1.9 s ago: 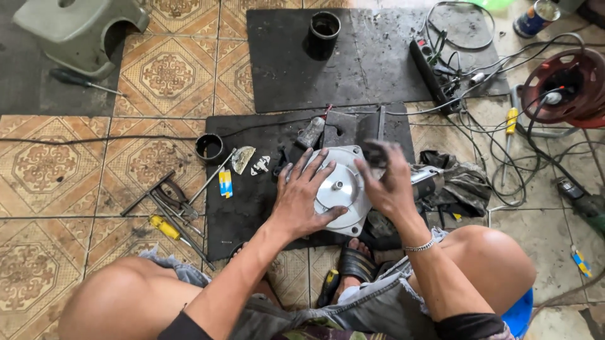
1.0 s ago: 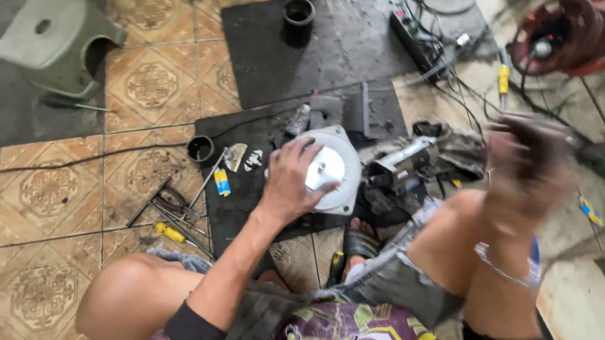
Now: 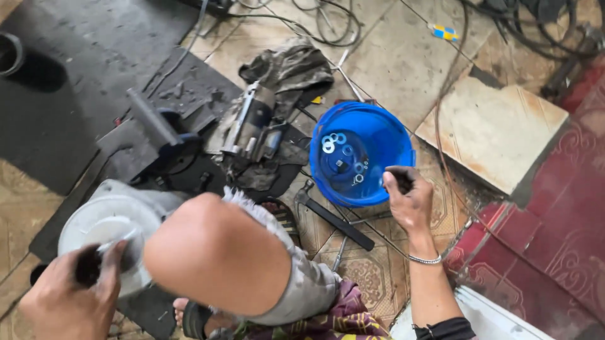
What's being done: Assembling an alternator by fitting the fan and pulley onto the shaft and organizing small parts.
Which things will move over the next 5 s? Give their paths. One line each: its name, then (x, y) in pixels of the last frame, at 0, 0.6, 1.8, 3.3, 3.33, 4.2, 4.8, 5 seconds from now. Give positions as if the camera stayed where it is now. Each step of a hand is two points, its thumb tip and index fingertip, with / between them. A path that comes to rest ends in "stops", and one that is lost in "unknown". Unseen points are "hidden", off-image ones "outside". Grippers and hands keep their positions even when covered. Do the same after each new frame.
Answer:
black pulley: (402, 181) (394, 170) hidden hidden hidden hidden hidden hidden
flat silver washer: hidden hidden hidden hidden hidden hidden (320, 83) (76, 276)
left hand: (120, 249)/(92, 254) (104, 275)/(82, 275) (125, 282)/(101, 264) (122, 283)/(97, 266) (121, 281)/(96, 265) (139, 257)/(108, 241) outside outside
right hand: (387, 176)/(388, 171) (377, 164)/(380, 163) (348, 159)/(351, 157) (348, 158)/(355, 152) (349, 159)/(354, 153) (362, 151)/(363, 154) (302, 68)/(302, 54) (76, 277)/(68, 248)

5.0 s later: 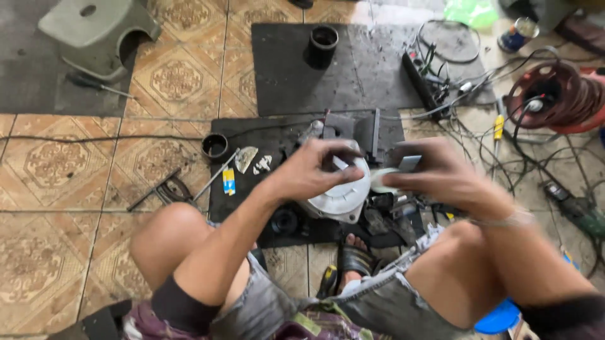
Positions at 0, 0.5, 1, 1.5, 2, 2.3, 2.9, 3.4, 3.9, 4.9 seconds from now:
black pulley: hidden hidden (362, 154) (360, 173) (361, 175) hidden hidden hidden hidden hidden
flat silver washer: (382, 179) (357, 160) (349, 165) (341, 165) (339, 163) (337, 161) (329, 175) (346, 167) (335, 170) (326, 175)
flat silver washer: hidden hidden (364, 176) hidden hidden hidden (356, 168) (357, 167) (351, 170) (347, 165)
left hand: (359, 177)/(362, 159) (320, 168)/(324, 163) (318, 170)/(322, 166) (329, 186)/(328, 168) (326, 189)/(323, 172) (324, 181)/(323, 170) (331, 186)/(332, 164) (326, 188)/(324, 172) (332, 181)/(334, 160) (328, 188)/(326, 170)
right hand: (393, 180)/(395, 167) (351, 144)/(351, 160) (351, 150)/(350, 171) (345, 153)/(349, 173) (343, 151)/(347, 177) (343, 150)/(345, 167) (335, 172)/(336, 171) (358, 169)/(344, 154) (347, 169)/(341, 152) (347, 162)/(341, 145)

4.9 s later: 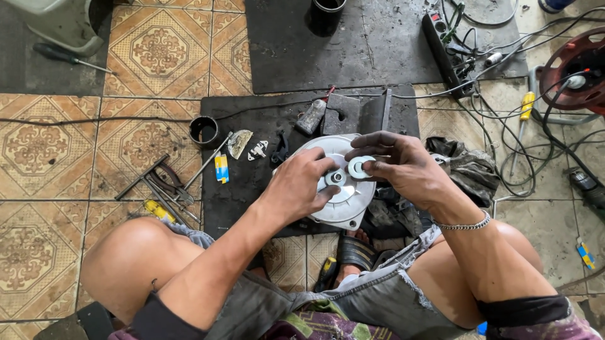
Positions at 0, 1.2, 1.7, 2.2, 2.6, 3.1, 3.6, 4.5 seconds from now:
flat silver washer: (336, 177) (336, 158) (322, 153) (321, 155) (323, 156) (314, 156) (314, 156) hidden
flat silver washer: (360, 167) (363, 166) (340, 180) (337, 180) (339, 179) (339, 180) (339, 179) (401, 137)
left hand: (338, 191)/(336, 171) (325, 153)/(335, 154) (317, 150)/(322, 139) (315, 151)/(321, 141) (316, 151)/(322, 143) (312, 154)/(323, 142) (313, 156)/(323, 145) (333, 190)/(333, 171)
right hand: (360, 165)/(353, 143) (369, 152)/(362, 140) (351, 171)/(351, 172) (334, 199)/(340, 173) (335, 205)/(342, 171) (334, 203)/(345, 171) (339, 197)/(347, 174) (407, 121)/(386, 128)

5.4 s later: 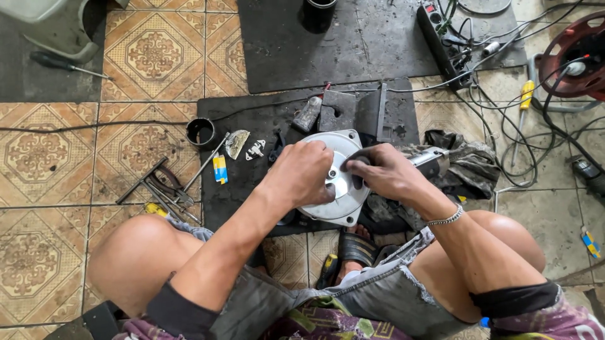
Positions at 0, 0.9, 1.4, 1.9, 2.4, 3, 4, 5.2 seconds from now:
flat silver washer: hidden hidden hidden hidden hidden (338, 159) (328, 174) (329, 171)
right hand: (348, 160)/(354, 177) (343, 165)/(350, 181) (339, 164)/(356, 184) (338, 166)/(351, 183) (338, 173)/(345, 185) (344, 158)/(347, 168) (340, 174)/(340, 170) (341, 175)/(338, 168)

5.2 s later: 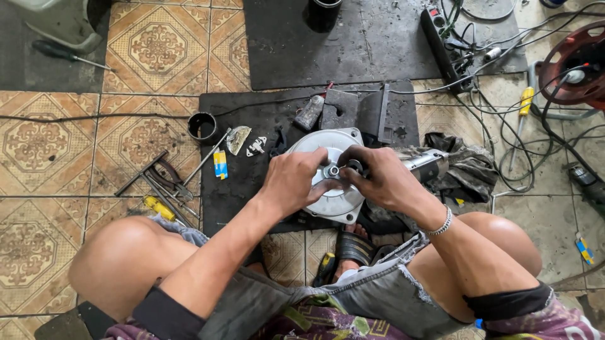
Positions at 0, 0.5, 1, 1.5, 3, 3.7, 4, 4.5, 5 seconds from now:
black pulley: (354, 167) (352, 167) (355, 168) (357, 163) (365, 166) (362, 167) (361, 168) (366, 160) (359, 170)
left hand: (337, 187)/(323, 165) (340, 188)/(322, 168) (331, 187)/(326, 170) (331, 184)/(331, 163) (334, 179)/(342, 154) (350, 201)/(321, 169) (334, 191)/(329, 169) (335, 189)/(329, 168) (339, 186)/(324, 171)
right hand: (344, 175)/(341, 168) (340, 170)/(339, 164) (338, 171)/(340, 170) (337, 171)/(340, 165) (338, 168)/(347, 180) (345, 169)/(349, 175) (347, 170)/(346, 174) (347, 163)/(346, 165) (342, 175)/(342, 168)

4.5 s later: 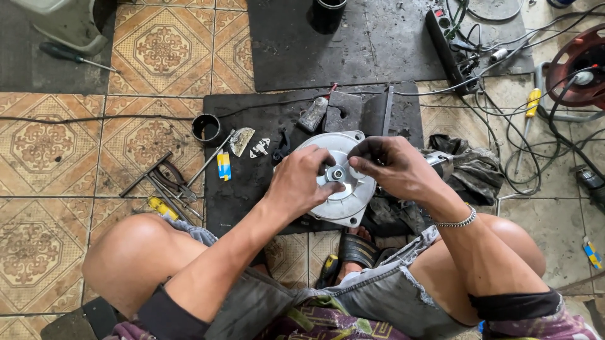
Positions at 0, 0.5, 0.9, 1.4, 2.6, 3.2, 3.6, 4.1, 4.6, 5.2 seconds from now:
black pulley: (371, 159) (363, 169) (360, 165) (364, 156) hidden hidden (361, 166) stops
left hand: (339, 188)/(333, 167) (342, 185)/(328, 170) (334, 184)/(330, 172) (335, 188)/(333, 167) (332, 163)/(330, 170) (337, 185)/(340, 156) (335, 187)/(337, 159) (341, 190)/(331, 164) (339, 187)/(333, 166) (335, 188)/(329, 170)
right hand: (351, 161)/(351, 164) (346, 173)/(346, 167) (344, 168)/(349, 175) (346, 167)/(351, 166) (357, 165)/(353, 160) (348, 169)/(339, 167) (342, 171)/(339, 164) stops

